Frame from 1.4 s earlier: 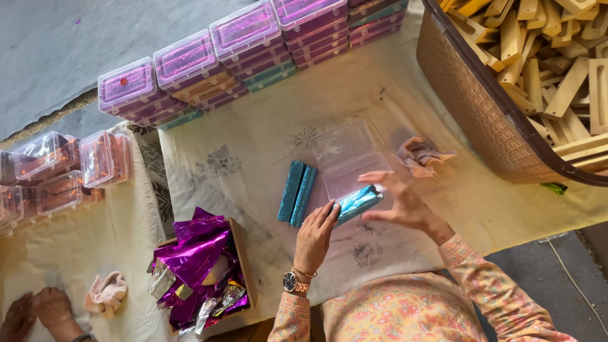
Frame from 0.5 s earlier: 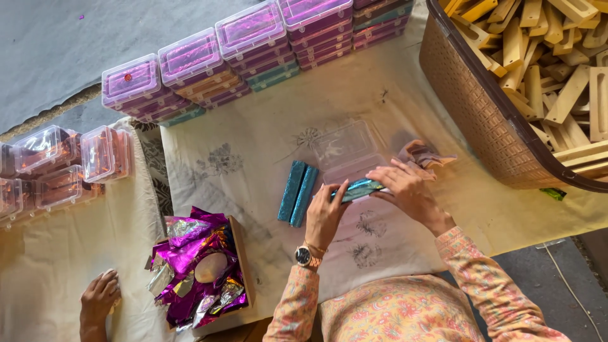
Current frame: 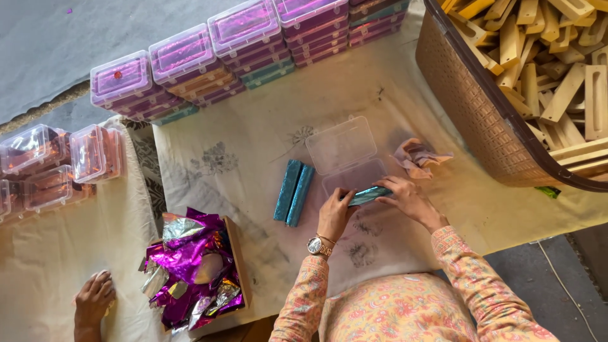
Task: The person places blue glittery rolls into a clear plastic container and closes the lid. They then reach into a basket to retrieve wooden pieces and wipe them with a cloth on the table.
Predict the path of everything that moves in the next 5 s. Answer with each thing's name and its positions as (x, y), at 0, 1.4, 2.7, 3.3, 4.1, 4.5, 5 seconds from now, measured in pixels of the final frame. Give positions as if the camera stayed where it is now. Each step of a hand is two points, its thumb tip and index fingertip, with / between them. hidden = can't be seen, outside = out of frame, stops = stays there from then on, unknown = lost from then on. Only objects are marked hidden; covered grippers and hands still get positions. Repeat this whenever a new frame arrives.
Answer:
blue glittery foil roll: (368, 195) (358, 198) (360, 198) (364, 198) (363, 193) (361, 196) (347, 193)
blue glittery foil roll: (288, 190) (288, 190) (288, 190) (293, 182) (289, 182) (300, 196) (335, 214)
left hand: (357, 207)/(356, 190) (337, 210)/(322, 186) (338, 209)/(325, 194) (299, 197)/(292, 189) (290, 191)/(273, 179) (293, 200)/(280, 199) (324, 212)/(323, 209)
right hand: (377, 199)/(375, 184) (378, 201)/(374, 186) (379, 203)/(375, 186) (381, 204)/(378, 181) (385, 199)/(382, 179) (362, 212)/(360, 193) (344, 219)/(334, 208)

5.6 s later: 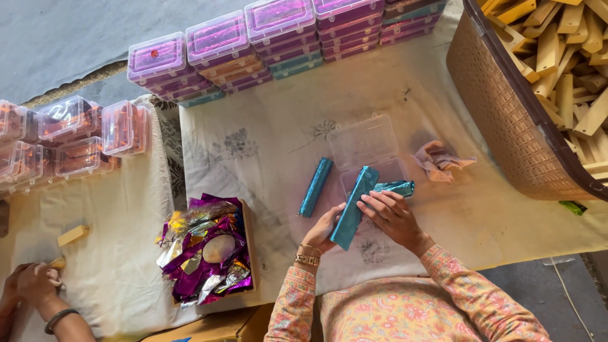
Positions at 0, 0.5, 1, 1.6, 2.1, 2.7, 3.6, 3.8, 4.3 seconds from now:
blue glittery foil roll: (354, 207) (357, 207) (375, 197) (373, 176) (371, 176) stops
blue glittery foil roll: (315, 187) (315, 187) (315, 187) (315, 187) (315, 187) (315, 187) (315, 172) (317, 175) (324, 190)
left hand: (340, 205)/(356, 206) (346, 207)/(362, 210) (369, 220)/(359, 200) (361, 191)/(361, 174) (356, 194)/(356, 178) (352, 193)/(349, 180) (335, 190)/(328, 176) (323, 192)/(293, 174) (325, 199)/(304, 194)
right hand: (371, 212)/(360, 202) (371, 210)/(363, 199) (386, 201)/(376, 191) (387, 186)/(379, 169) (394, 182)/(390, 168) (401, 171)/(402, 159) (408, 170)/(414, 160) (417, 173)/(417, 170) (417, 176)/(422, 168)

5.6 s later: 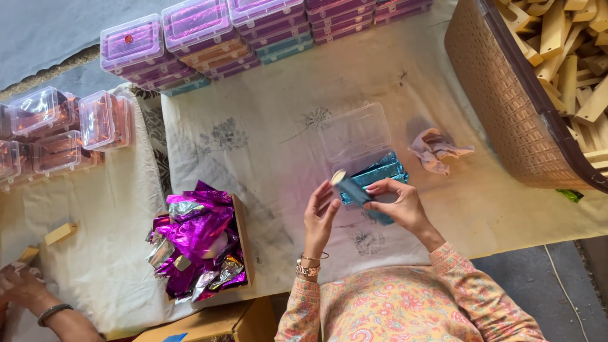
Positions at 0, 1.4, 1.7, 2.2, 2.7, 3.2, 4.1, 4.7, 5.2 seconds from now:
blue glittery foil roll: (361, 197) (357, 167) (357, 165) (355, 169) (356, 171) (366, 164) stops
clear plastic container with hinged lid: (364, 158) (364, 158) (364, 158) (364, 158) (364, 158) (366, 158) (367, 158) (371, 175) (368, 176)
left hand: (338, 201)/(327, 182) (352, 174)/(345, 167) (353, 173)/(345, 165) (337, 176)/(328, 165) (337, 174)/(327, 165) (338, 174)/(332, 168) (338, 176)/(333, 169) (336, 172)/(335, 169) (341, 180)/(331, 168)
right hand: (368, 206)/(369, 190) (370, 171)/(363, 161) (370, 169)/(362, 159) (371, 170)/(362, 161) (371, 167)/(362, 161) (398, 153)/(398, 145) (397, 158)/(392, 142) (405, 154)/(394, 147) (395, 161)/(393, 146)

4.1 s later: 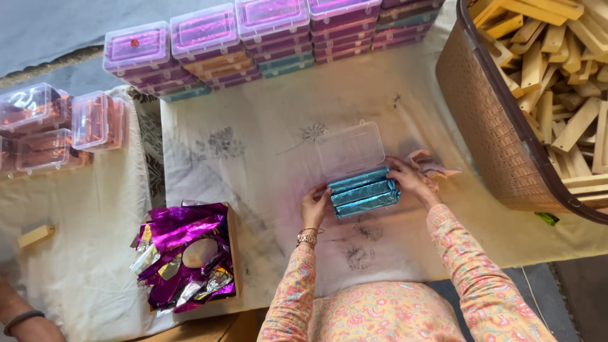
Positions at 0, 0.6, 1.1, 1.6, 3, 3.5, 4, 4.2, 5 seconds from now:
clear plastic container with hinged lid: (358, 174) (362, 191) (359, 191) stops
pale pink wiping cloth: (429, 166) (429, 166) (429, 166) (429, 166) (352, 192) (343, 203) (367, 184) (340, 203) (386, 187)
left hand: (330, 190)/(325, 183) (329, 187)/(327, 184) (333, 194)/(323, 182) (328, 195)/(321, 183) (338, 221)/(324, 192) (341, 223)/(322, 192) (344, 220)/(320, 191) (336, 221)/(322, 194) (344, 220)/(322, 192)
right hand: (387, 175)/(381, 160) (394, 171)/(384, 164) (385, 177)/(384, 163) (379, 178)/(379, 163) (326, 218)/(329, 187) (334, 203)/(333, 181) (354, 198)/(347, 178) (329, 223)/(325, 200) (370, 204)/(365, 180)

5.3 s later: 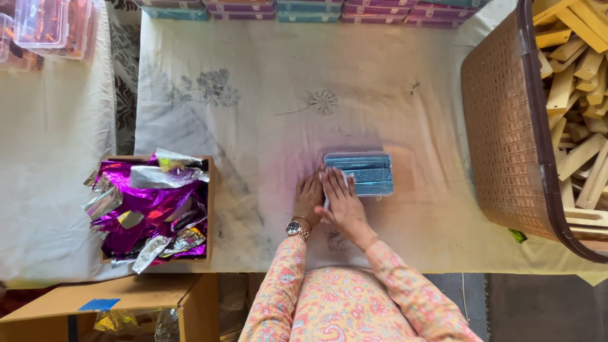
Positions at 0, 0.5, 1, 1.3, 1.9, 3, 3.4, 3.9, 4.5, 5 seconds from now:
pale pink wiping cloth: (337, 182) (342, 175) (343, 174) (379, 172) (382, 180) (379, 184) (342, 181) (353, 174) (351, 171) (368, 177)
left hand: (326, 202)/(321, 171) (329, 199)/(321, 168) (330, 201)/(323, 170) (337, 201)/(321, 167) (338, 201)/(322, 167) (339, 201)/(323, 168) (329, 197)/(322, 168) (335, 201)/(322, 166) (335, 201)/(323, 167) (342, 202)/(326, 169)
right hand: (317, 205)/(328, 172) (319, 195)/(336, 161) (328, 186)/(335, 159) (355, 183)/(359, 159) (362, 191)/(366, 168) (361, 198)/(364, 174) (329, 198)/(331, 173) (334, 185)/(344, 160) (333, 182)/(341, 158) (350, 186)/(356, 165)

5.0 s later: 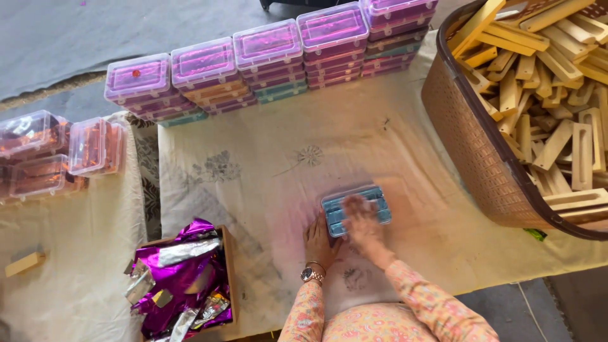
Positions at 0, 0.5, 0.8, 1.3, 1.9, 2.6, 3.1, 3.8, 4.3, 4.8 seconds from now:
blue glittery foil roll: (337, 229) (337, 229) (337, 229) (337, 229) (337, 229) (389, 206) (372, 190) (334, 28) (314, 42) (314, 42)
blue glittery foil roll: (335, 217) (335, 217) (335, 217) (335, 217) (335, 217) (366, 203) (359, 188) (327, 19) (311, 30) (311, 30)
blue glittery foil roll: (338, 203) (338, 203) (338, 203) (338, 203) (338, 203) (357, 195) (354, 181) (324, 9) (310, 17) (310, 17)
clear plastic container with hinged lid: (356, 211) (358, 212) (356, 211) (351, 206) (348, 214) (355, 207) (353, 194) (324, 22) (312, 30) (312, 30)
pale pink wiping cloth: (359, 208) (364, 200) (357, 225) (341, 227) (416, 216) (421, 213) (422, 209) (413, 215) stops
left hand: (344, 237)/(320, 210) (344, 239)/(322, 211) (342, 239)/(320, 211) (336, 235)/(319, 211) (355, 231)/(340, 202) (366, 226)/(378, 206) (355, 213)/(368, 194) (338, 44)/(346, 10) (339, 57)/(353, 22) (358, 262)/(364, 257)
right hand: (346, 220)/(345, 199) (347, 213)/(347, 191) (362, 238)/(348, 219) (336, 242)/(330, 222) (416, 211)/(413, 212) (425, 207)/(421, 210) (429, 204)/(424, 205) (422, 207)/(416, 210) (422, 206)/(418, 209) (418, 210)/(415, 210)

